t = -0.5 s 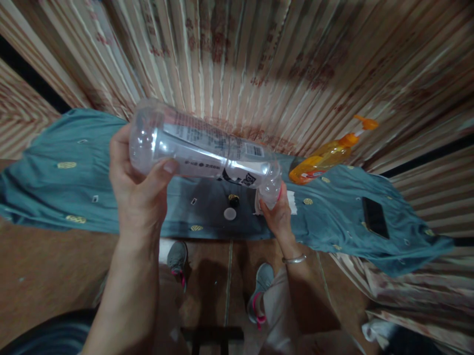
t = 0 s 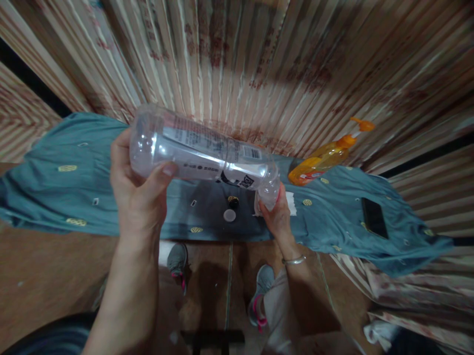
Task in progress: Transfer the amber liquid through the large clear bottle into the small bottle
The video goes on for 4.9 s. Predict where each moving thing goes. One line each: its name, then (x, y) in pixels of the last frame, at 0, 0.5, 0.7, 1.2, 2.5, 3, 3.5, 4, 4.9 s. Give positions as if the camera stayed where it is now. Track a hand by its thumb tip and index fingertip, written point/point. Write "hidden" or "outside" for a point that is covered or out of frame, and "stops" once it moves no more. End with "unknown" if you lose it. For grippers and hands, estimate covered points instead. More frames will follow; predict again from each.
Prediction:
left hand: (178, 179)/(147, 132) (179, 178)/(147, 130) (179, 177)/(150, 130) (180, 178)/(151, 130) (187, 178)/(158, 132) (188, 181)/(156, 127) (187, 178)/(156, 127) (185, 185)/(151, 123) (185, 189)/(153, 124)

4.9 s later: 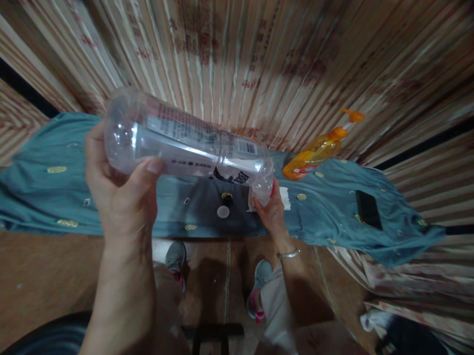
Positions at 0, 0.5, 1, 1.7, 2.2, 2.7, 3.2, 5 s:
left hand: (165, 186)/(131, 120) (164, 183)/(130, 121) (167, 182)/(129, 119) (163, 185)/(130, 120) (166, 184)/(132, 120) (167, 183)/(125, 116) (167, 189)/(122, 114) (169, 186)/(126, 110)

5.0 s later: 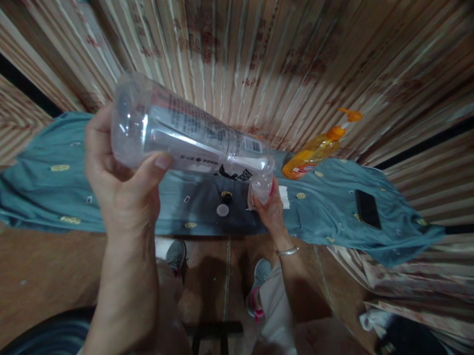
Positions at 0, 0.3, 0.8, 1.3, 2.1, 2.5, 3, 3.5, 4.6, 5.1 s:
left hand: (170, 181)/(130, 108) (171, 188)/(125, 106) (170, 184)/(127, 103) (170, 180)/(135, 110) (173, 193)/(122, 99) (175, 189)/(129, 99) (174, 184)/(129, 95) (176, 184)/(129, 95) (172, 177)/(128, 94) (172, 170)/(127, 93)

